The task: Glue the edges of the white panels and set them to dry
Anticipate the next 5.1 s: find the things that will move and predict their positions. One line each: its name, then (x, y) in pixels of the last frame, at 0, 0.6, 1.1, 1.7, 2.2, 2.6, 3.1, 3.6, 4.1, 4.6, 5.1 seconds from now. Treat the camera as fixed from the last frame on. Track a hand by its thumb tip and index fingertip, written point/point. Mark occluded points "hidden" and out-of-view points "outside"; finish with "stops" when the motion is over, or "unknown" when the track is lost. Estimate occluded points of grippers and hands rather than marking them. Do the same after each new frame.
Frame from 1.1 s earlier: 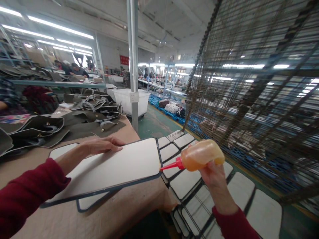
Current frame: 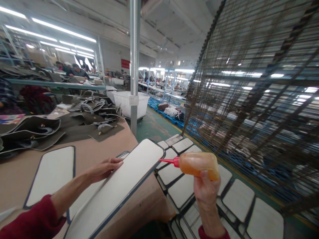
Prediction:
amber glue squeeze bottle with red nozzle: (197, 165) (192, 166) (189, 168) (187, 170) (185, 172) (181, 175) (177, 179) (183, 164) (179, 147) (171, 170) (160, 179)
white panel with dark trim: (120, 187) (123, 189) (125, 188) (127, 187) (129, 178) (130, 171) (129, 164) (128, 162) (130, 175) (132, 171) (133, 172)
left hand: (126, 164)/(130, 165) (127, 164)/(128, 166) (130, 163)/(130, 165) (130, 158)/(130, 162) (132, 153)/(132, 156) (131, 149)/(132, 152) (129, 145)/(128, 148) (128, 145)/(124, 147) (133, 151)/(132, 151) (133, 154)/(133, 150) (134, 155)/(135, 152)
right hand: (203, 168)/(207, 157) (198, 169)/(200, 156) (195, 171)/(198, 157) (193, 174)/(195, 158) (190, 177)/(192, 159) (187, 179)/(188, 160) (182, 183)/(183, 161) (188, 167)/(187, 152) (184, 147)/(190, 141) (176, 174)/(181, 160) (166, 179)/(172, 163)

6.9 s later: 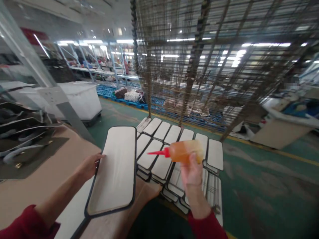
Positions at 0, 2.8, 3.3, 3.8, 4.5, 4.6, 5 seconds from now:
amber glue squeeze bottle with red nozzle: (184, 151) hidden (167, 156) (159, 155) (164, 142) (164, 134) (170, 133)
white panel with dark trim: (116, 169) (179, 175) stops
white panel with dark trim: (76, 209) (76, 209) (76, 209) (76, 209) (69, 218) (70, 222) outside
left hand: (108, 157)/(107, 153) (119, 165)/(115, 158) (87, 187)/(80, 183) (87, 181)/(82, 179) (94, 172)/(100, 166) (103, 174)/(109, 169) (111, 192)/(122, 186)

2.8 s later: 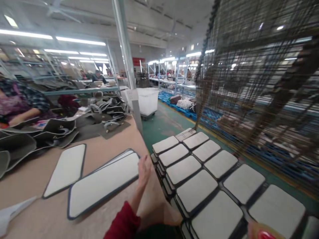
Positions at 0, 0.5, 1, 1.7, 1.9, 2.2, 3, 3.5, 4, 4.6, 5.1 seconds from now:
amber glue squeeze bottle with red nozzle: hidden (203, 189) (192, 181) (204, 171) (208, 162) (219, 169) (211, 183) (210, 174) (205, 176) (201, 180) (197, 179)
white panel with dark trim: (106, 183) (106, 183) (106, 183) (107, 182) (104, 187) (76, 214) (56, 238) (56, 229) (48, 235) (56, 231) (62, 222)
left hand: (151, 163)/(150, 154) (126, 166)/(124, 160) (127, 161)/(126, 157) (132, 159)/(137, 155) (134, 166)/(140, 164) (129, 191)/(140, 191) (111, 223)/(124, 222) (115, 199)/(125, 201) (112, 195)/(120, 197) (119, 179)/(133, 178) (121, 174)/(133, 174)

